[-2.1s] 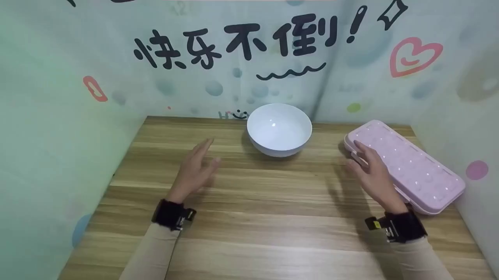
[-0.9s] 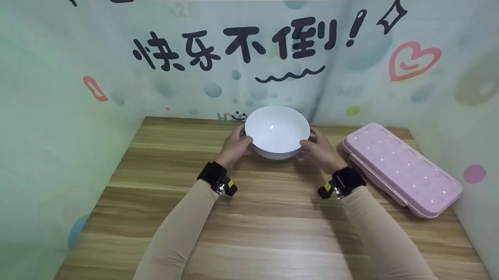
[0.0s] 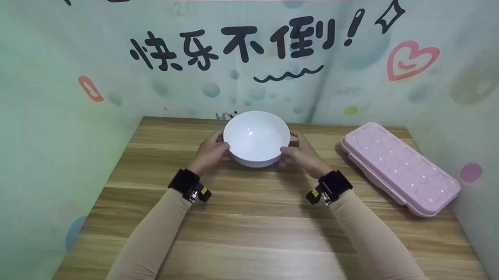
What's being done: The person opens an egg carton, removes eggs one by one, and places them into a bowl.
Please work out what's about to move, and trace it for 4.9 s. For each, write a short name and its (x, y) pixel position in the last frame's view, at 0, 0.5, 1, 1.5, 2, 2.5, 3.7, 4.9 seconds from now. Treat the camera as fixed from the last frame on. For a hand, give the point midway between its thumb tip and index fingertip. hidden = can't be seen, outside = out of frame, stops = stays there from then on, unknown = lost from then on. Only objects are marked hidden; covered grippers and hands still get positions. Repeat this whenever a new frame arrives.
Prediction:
white bowl: (257, 138) (240, 144) (230, 148) (222, 150) stops
pink plastic egg carton: (401, 168) (401, 168) (401, 168) (401, 168) (401, 168) (401, 168) (400, 168) (362, 160)
left hand: (227, 133) (209, 138) (199, 142) (191, 142) (187, 141) (183, 138) (297, 147) (286, 148)
right hand: (283, 135) (267, 141) (257, 145) (250, 147) (247, 148) (277, 149) (452, 185) (407, 162)

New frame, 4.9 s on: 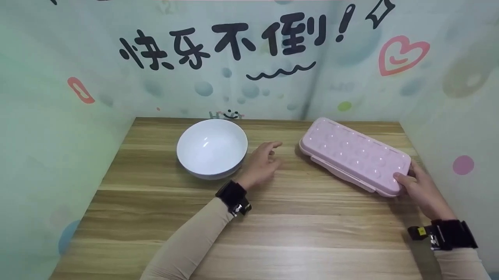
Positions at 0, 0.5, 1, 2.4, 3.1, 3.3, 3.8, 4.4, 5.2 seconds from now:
pink plastic egg carton: (356, 156) (335, 156) (321, 156) (306, 155) stops
left hand: (280, 145) (278, 143) (272, 144) (261, 153) (288, 164) (288, 160) (288, 154) (287, 154) (291, 160)
right hand: (400, 157) (380, 152) (363, 148) (347, 139) (320, 165) (321, 166) (323, 159) stops

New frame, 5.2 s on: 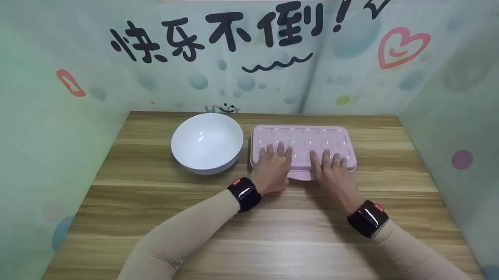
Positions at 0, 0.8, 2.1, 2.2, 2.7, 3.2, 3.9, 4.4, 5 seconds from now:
pink plastic egg carton: (303, 151) (304, 151) (306, 146) (305, 146) (304, 141) (303, 136) (303, 131) stops
left hand: (287, 154) (283, 157) (260, 148) (260, 149) stops
right hand: (319, 153) (317, 155) (342, 119) (344, 119) (350, 100) (352, 84) (347, 89) (342, 88) (342, 96)

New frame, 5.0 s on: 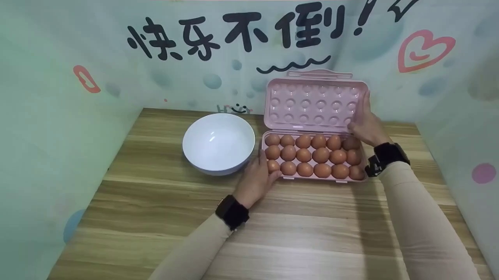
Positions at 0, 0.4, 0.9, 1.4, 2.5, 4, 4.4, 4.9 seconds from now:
brown egg: (273, 166) (273, 166) (273, 166) (273, 166) (273, 166) (275, 149) (279, 142) (277, 146)
left hand: (270, 155) (270, 157) (271, 158) (272, 156) (263, 142) (256, 136) (273, 137) (278, 140)
right hand: (358, 101) (357, 102) (355, 102) (357, 104) (301, 155) (276, 141) (284, 133) (281, 138)

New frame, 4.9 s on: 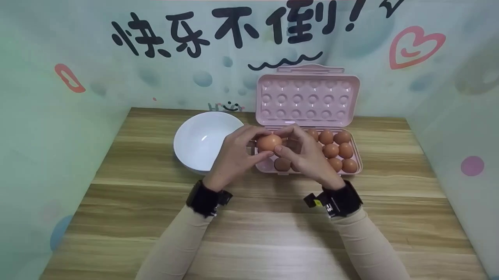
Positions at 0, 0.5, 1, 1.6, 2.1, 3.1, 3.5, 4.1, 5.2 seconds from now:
brown egg: (270, 143) (266, 144) (244, 134) (223, 132) (211, 144) (204, 155) stops
brown egg: (282, 164) (282, 164) (282, 164) (282, 164) (282, 164) (282, 164) (282, 164) (282, 164) (283, 147)
left hand: (270, 137) (268, 138) (245, 129) (224, 128) (211, 136) (202, 146) (217, 139) (244, 144) (257, 140)
right hand: (274, 136) (276, 136) (289, 138) (290, 142) (289, 143) (288, 148) (288, 154) (284, 162) (283, 143)

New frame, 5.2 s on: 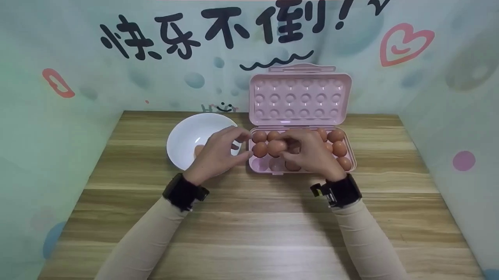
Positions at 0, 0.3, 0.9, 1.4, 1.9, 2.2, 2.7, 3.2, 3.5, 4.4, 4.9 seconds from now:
brown egg: (277, 147) (278, 136) (275, 136) (271, 138) (242, 130) (230, 130) (219, 135) (210, 143) (208, 149) (209, 156) (214, 154)
left hand: (250, 140) (259, 134) (275, 131) (269, 131) (243, 124) (230, 125) (220, 129) (210, 135) (207, 142) (209, 146) (213, 145)
right hand: (277, 142) (280, 130) (279, 129) (278, 133) (284, 135) (284, 136) (287, 136) (287, 137) stops

